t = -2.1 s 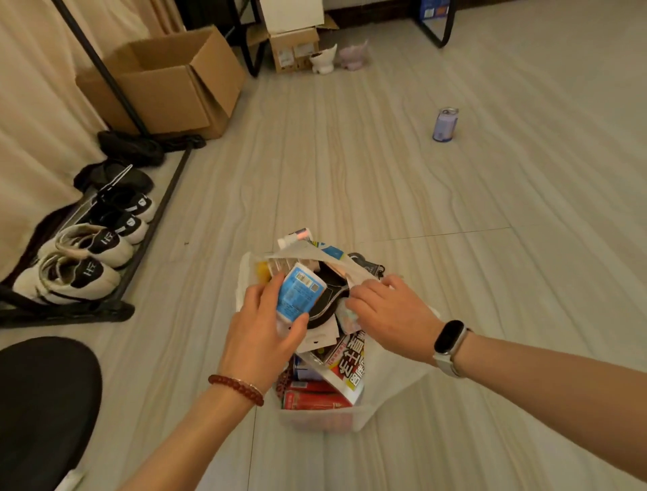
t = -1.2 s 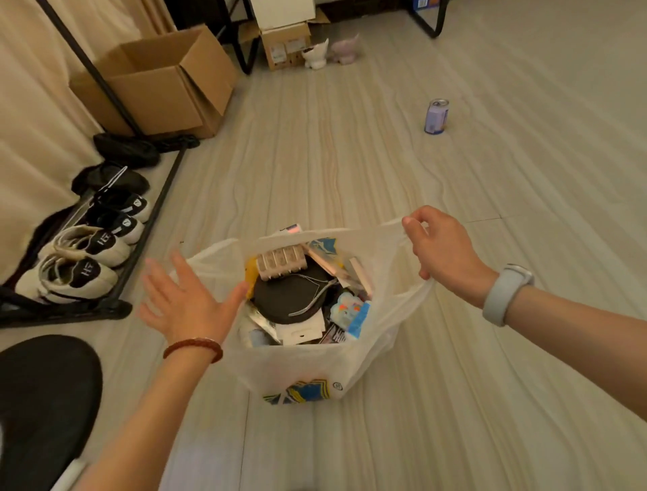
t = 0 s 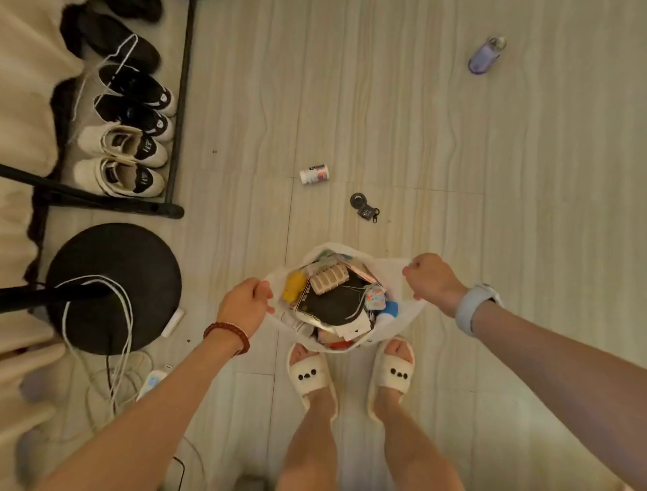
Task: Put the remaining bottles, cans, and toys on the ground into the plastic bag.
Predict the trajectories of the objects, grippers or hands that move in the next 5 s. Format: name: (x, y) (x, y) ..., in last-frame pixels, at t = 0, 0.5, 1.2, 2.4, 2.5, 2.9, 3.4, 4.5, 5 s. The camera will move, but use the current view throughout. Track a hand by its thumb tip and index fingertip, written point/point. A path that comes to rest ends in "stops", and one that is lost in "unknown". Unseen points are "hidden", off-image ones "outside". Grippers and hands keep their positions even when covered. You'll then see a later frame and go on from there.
white plastic bag: (336, 298) (332, 276) stops
white bottle with blue label: (387, 312) (371, 269) (372, 278) stops
purple drink can: (486, 56) (486, 56) (486, 56) (486, 56) (486, 56) (478, 54) outside (234, 66) (256, 187)
left hand: (262, 281)/(270, 298) (277, 268)/(285, 275) (301, 238)/(290, 212) outside outside (435, 20)/(424, 15) outside (323, 110)/(326, 132) (303, 168)/(299, 187)
right hand: (410, 269)/(407, 280) (395, 254)/(388, 254) (436, 215)/(427, 194) outside outside (479, 51)/(478, 46) outside (236, 59)/(218, 73) (261, 185)/(247, 196)

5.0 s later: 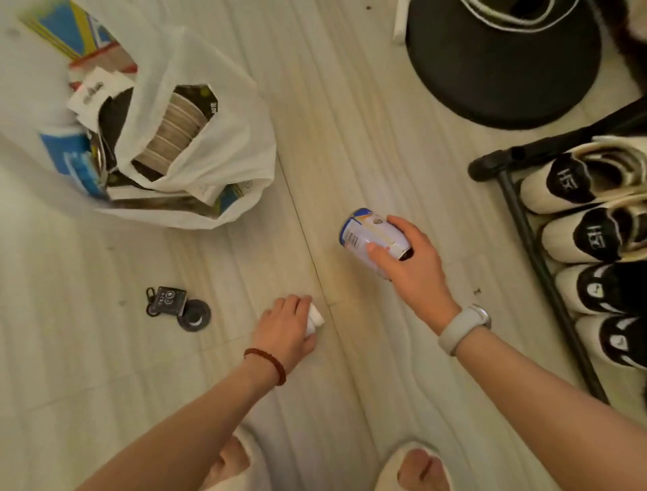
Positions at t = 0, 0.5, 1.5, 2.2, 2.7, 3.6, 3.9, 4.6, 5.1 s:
white plastic bag: (142, 121) (142, 121) (147, 147) (158, 136) (158, 134) (162, 151) (152, 146) stops
purple drink can: (375, 242) (267, 44) (92, 34) (121, 41) (121, 41) (121, 41) (121, 41) (121, 41) hidden
small white pill bottle: (313, 319) (89, 120) hidden hidden hidden hidden hidden hidden hidden
black keychain with ring: (179, 307) (179, 307) (179, 307) (178, 307) (185, 309) (91, 95) (85, 92) stops
left hand: (313, 327)/(307, 293) (135, 133)/(73, 59) outside outside outside outside unknown
right hand: (366, 244)/(382, 215) (245, 41)/outside (104, 61)/(86, 11) (137, 313)/(119, 285) (145, 316)/(130, 293) (3, 68)/outside unknown

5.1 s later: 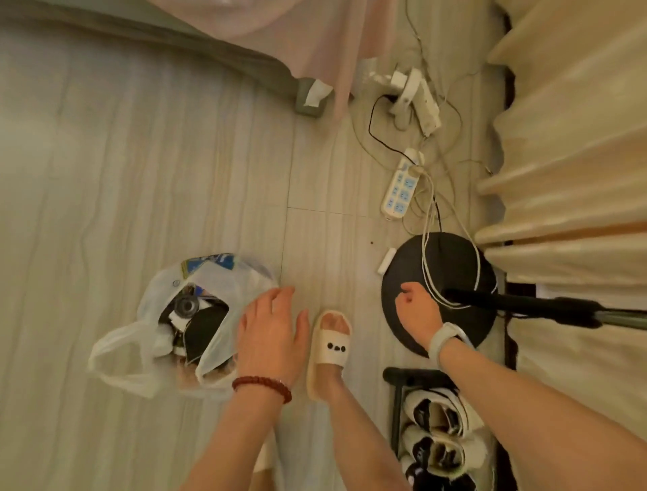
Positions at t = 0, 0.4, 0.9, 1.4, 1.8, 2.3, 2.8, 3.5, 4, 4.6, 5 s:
small white tube: (386, 261) (386, 259) (347, 251) (82, 156) hidden outside outside outside outside hidden outside
left hand: (301, 311)/(289, 285) (316, 263)/(311, 243) (292, 262)/(285, 240) outside unknown
right hand: (402, 294)/(402, 286) (374, 264)/(385, 265) (345, 257)/(347, 257) (41, 167)/(67, 167) unknown

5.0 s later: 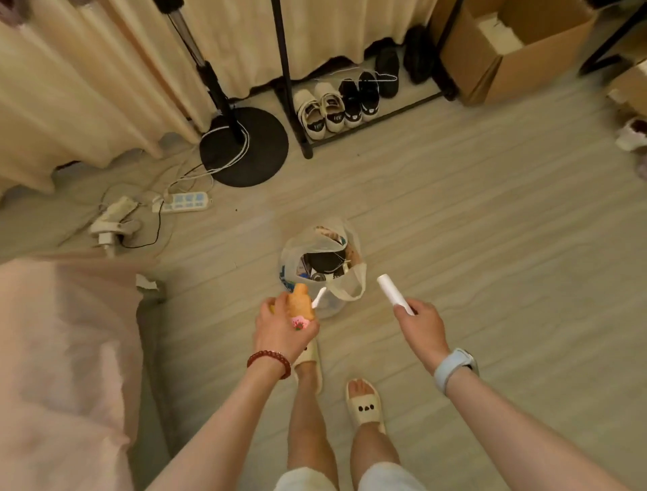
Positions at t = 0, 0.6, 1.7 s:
small white tube: (395, 295) (338, 270) hidden
pink and orange ice cream toy: (299, 308) (330, 264) (315, 266)
left hand: (318, 321)/(287, 292) (330, 277)/(327, 255) (303, 291)/(300, 287)
right hand: (399, 309)/(397, 321) (346, 264)/(349, 260) (352, 292)/(350, 285)

